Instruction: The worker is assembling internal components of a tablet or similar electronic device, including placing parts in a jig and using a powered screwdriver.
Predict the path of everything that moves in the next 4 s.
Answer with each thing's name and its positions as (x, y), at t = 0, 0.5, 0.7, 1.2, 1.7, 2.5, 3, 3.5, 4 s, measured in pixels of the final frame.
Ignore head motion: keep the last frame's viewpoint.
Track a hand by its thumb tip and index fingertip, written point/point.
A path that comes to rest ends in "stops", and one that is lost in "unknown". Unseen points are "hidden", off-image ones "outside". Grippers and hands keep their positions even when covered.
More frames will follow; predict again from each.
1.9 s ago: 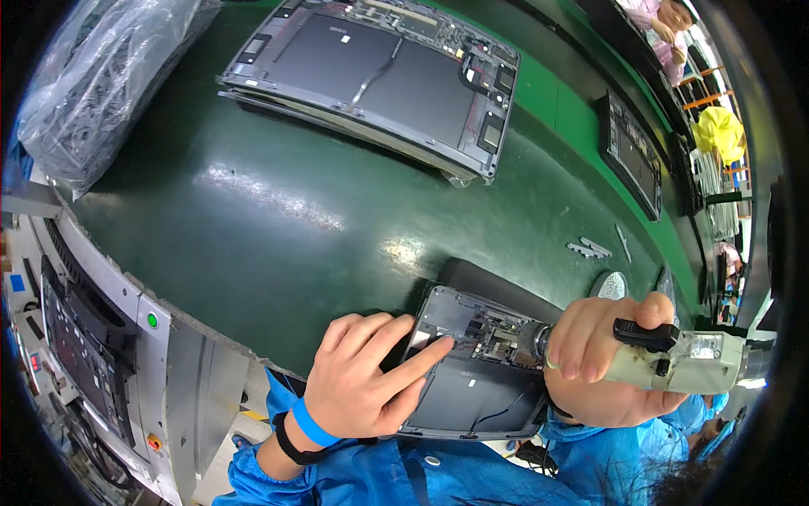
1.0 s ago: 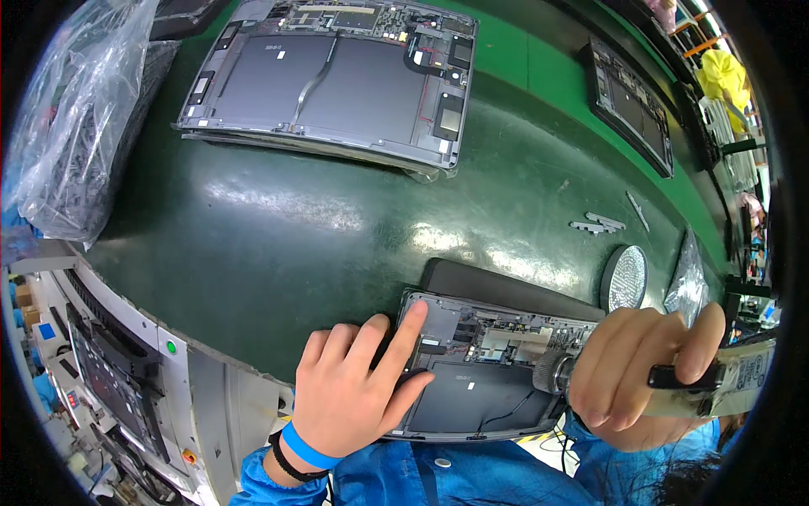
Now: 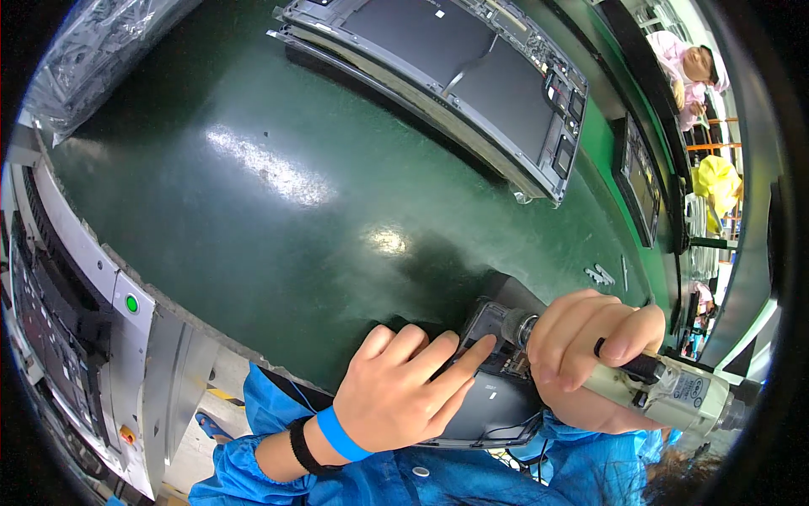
cream electric screwdriver: (632, 377) (628, 372) (623, 375) (692, 389) (614, 406) (624, 419) (652, 385) (640, 428) (611, 435)
open gray device chassis: (490, 379) (488, 379) (487, 381) (513, 382) (502, 382) (488, 382) (498, 378) stops
left hand: (463, 380)/(484, 350) (464, 380)/(485, 352) (462, 383)/(483, 354) (444, 380)/(478, 322) (449, 414)/(484, 365) (464, 429)/(483, 387) (466, 417)/(474, 377) (475, 422)/(480, 385) (477, 422)/(479, 386)
right hand: (663, 433)/(611, 359) (644, 413)/(597, 352) (655, 425)/(583, 364) unknown

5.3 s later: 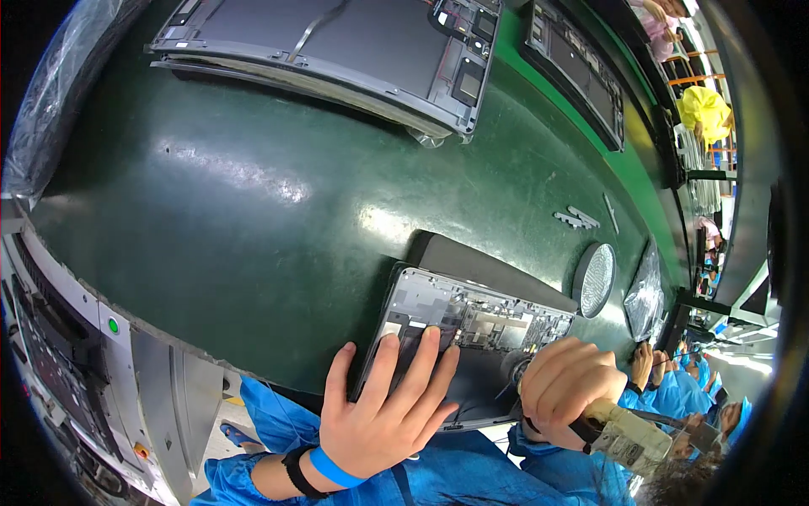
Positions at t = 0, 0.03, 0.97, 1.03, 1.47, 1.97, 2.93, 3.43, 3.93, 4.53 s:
cream electric screwdriver: (597, 417) (596, 418) (566, 451) (568, 449) (566, 446) (568, 443) (571, 440) (600, 445) (656, 362) (621, 329)
right hand: (575, 426)/(561, 423) (575, 426)/(562, 422) (550, 469)/(542, 416) (556, 462)/(543, 415) (544, 459)/(543, 419) (541, 449)/(534, 421) (601, 442)/(520, 415) (502, 427)/(527, 400) (682, 369)/(674, 332) (613, 349)/(601, 330)

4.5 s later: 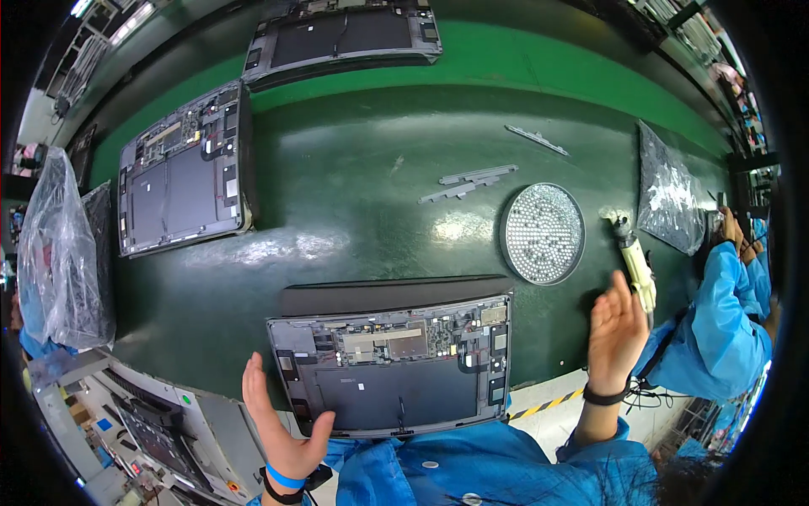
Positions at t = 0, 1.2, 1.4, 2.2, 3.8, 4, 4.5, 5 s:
open gray device chassis: (394, 364) (572, 33) (542, 27) stops
open gray device chassis: (341, 32) (341, 32) (341, 32) (279, 20) (262, 26) (309, 19) outside (298, 381)
left hand: (330, 413)/(261, 367) (303, 373)/(285, 352) (300, 372)/(292, 359) (301, 389)/(296, 363) (264, 390)/(241, 358) (310, 371)/(296, 354) (311, 375)/(297, 357) (258, 437)/(219, 383)
right hand: (640, 294)/(619, 274) (623, 73)/(620, 71) (640, 63)/(641, 62) outside/(362, 2) (435, 22)/(425, 26) (401, 10)/(403, 15) outside (435, 385)/(434, 305)

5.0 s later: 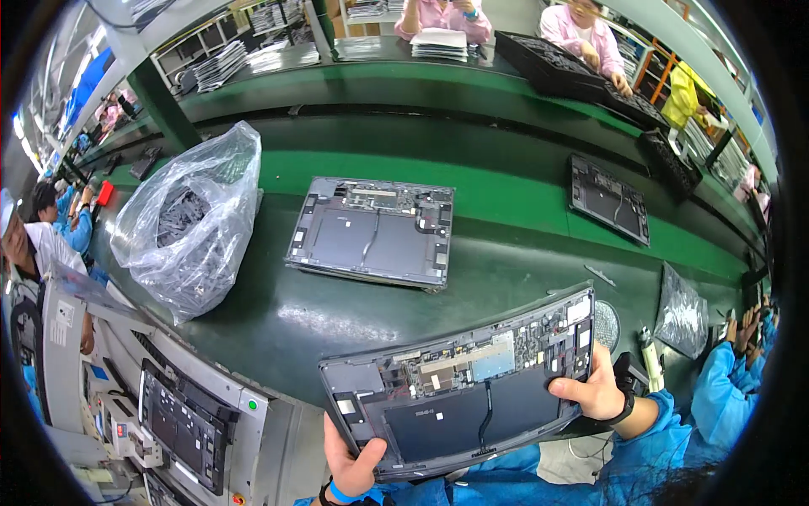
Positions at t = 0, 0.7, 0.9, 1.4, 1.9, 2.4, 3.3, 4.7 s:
open gray device chassis: (461, 386) (461, 378) (480, 218) (463, 154) (411, 176) stops
left hand: (384, 440)/(348, 393) (343, 441)/(338, 388) (390, 409)/(389, 382) (441, 408)/(436, 390) (448, 403)/(442, 387) (299, 497)/(293, 494) outside outside
right hand: (548, 388)/(550, 346) (549, 372)/(549, 333) (570, 228)/(562, 220) (513, 154)/(504, 156) (510, 158)/(504, 149) (252, 502)/(251, 501) (187, 505)/(189, 503) outside/(290, 494)

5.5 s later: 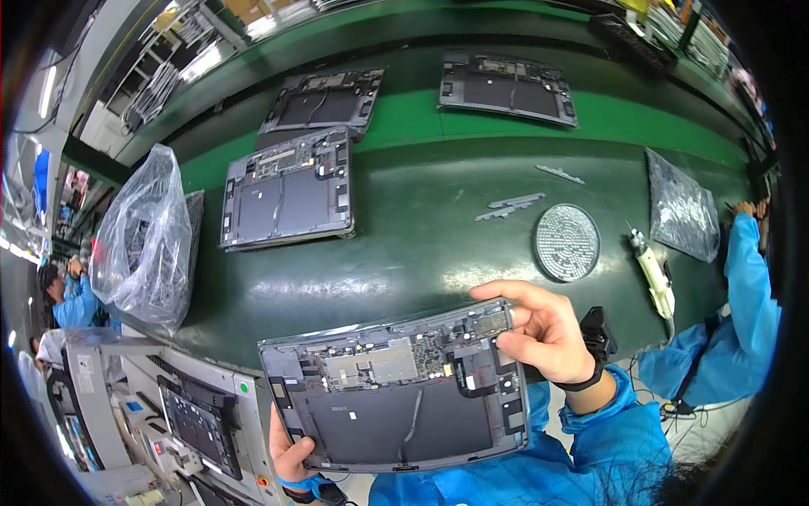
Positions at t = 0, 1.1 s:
open gray device chassis: (394, 392) (382, 357)
right hand: (499, 337)/(478, 283) (491, 345)/(456, 271)

